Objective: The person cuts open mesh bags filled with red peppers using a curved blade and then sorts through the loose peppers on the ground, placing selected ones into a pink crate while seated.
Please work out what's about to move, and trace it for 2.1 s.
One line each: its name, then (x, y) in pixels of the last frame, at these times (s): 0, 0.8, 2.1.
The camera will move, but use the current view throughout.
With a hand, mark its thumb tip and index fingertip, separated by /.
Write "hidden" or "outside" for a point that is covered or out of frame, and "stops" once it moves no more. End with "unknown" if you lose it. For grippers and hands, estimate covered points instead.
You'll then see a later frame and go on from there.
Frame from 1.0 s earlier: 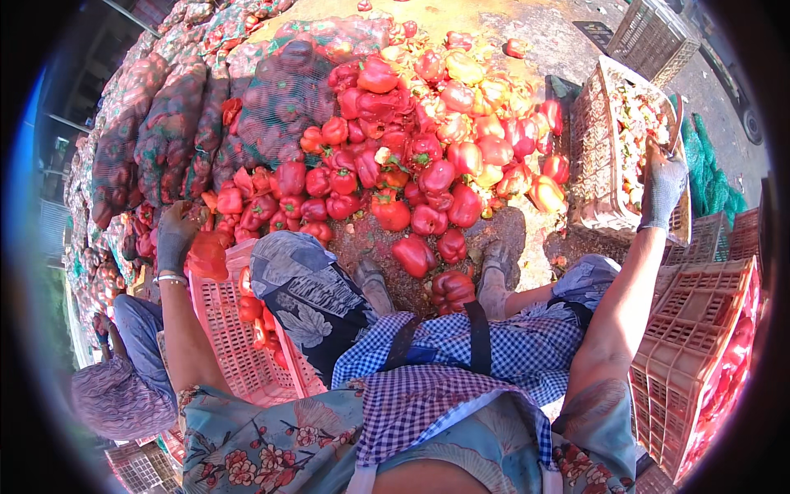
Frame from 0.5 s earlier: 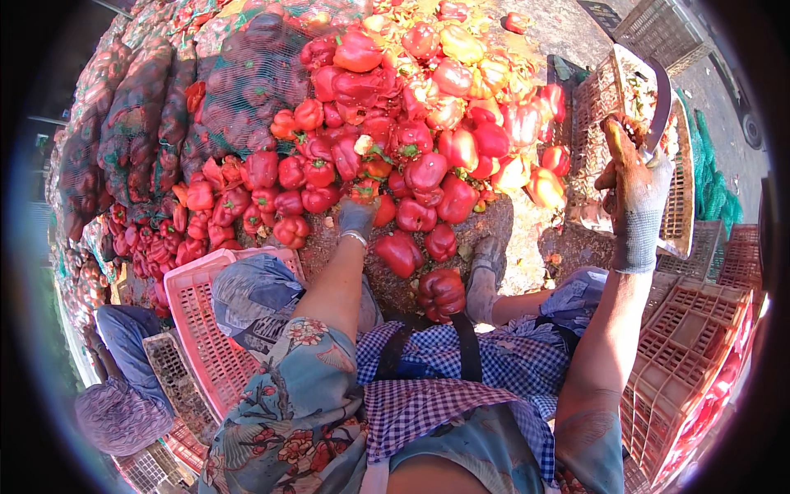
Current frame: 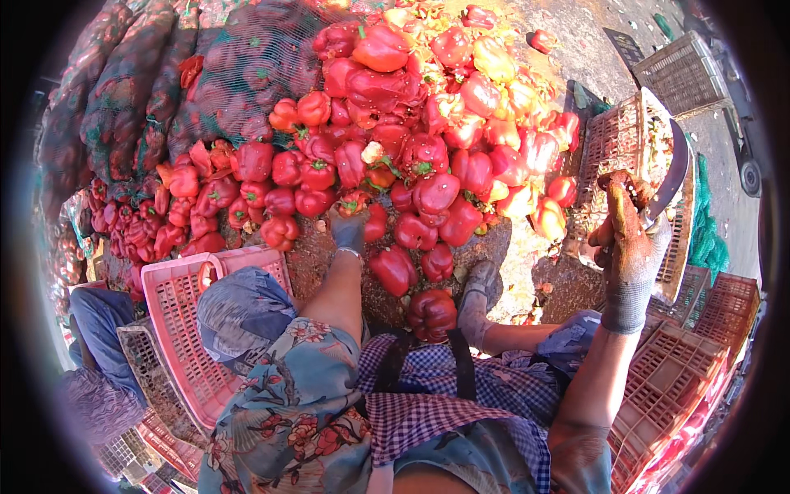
curved knife: (673, 175) (467, 191) (513, 207)
large red pepper with green stem: (360, 211) (455, 183) (487, 264)
left hand: (368, 210)/(343, 196) (427, 162)/(387, 77) (444, 221)/(448, 178)
right hand: (618, 181)/(611, 187) (486, 224)/(494, 204) (524, 213)/(528, 204)

